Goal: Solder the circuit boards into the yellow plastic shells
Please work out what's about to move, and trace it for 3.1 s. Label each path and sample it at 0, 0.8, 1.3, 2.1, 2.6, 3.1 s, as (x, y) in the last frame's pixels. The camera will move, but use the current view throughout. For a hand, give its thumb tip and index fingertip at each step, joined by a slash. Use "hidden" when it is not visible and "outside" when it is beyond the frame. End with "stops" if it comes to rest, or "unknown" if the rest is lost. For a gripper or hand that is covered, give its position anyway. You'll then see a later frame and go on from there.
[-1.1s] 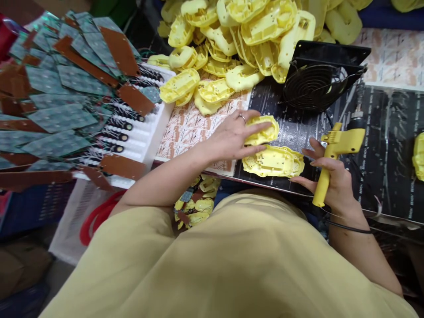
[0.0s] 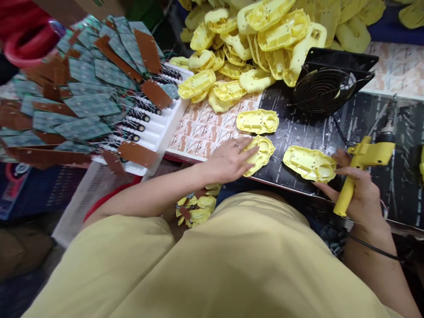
yellow soldering gun: (361, 163) (311, 153) (315, 155) (324, 159) (330, 161) (307, 153)
yellow plastic shell: (309, 163) (274, 165) stops
yellow plastic shell: (258, 155) (277, 136) stops
yellow plastic shell: (257, 122) (266, 111) stops
brown circuit board with wires: (156, 95) (156, 95) (167, 98) (160, 79) (249, 169) (238, 169)
left hand: (250, 163)/(257, 147) (258, 135)/(266, 127) (164, 82)/(156, 79) (153, 43)/(164, 60) (267, 152)/(271, 157) (263, 149)/(265, 152)
right hand: (313, 184)/(331, 174) (287, 177)/(291, 157) unknown

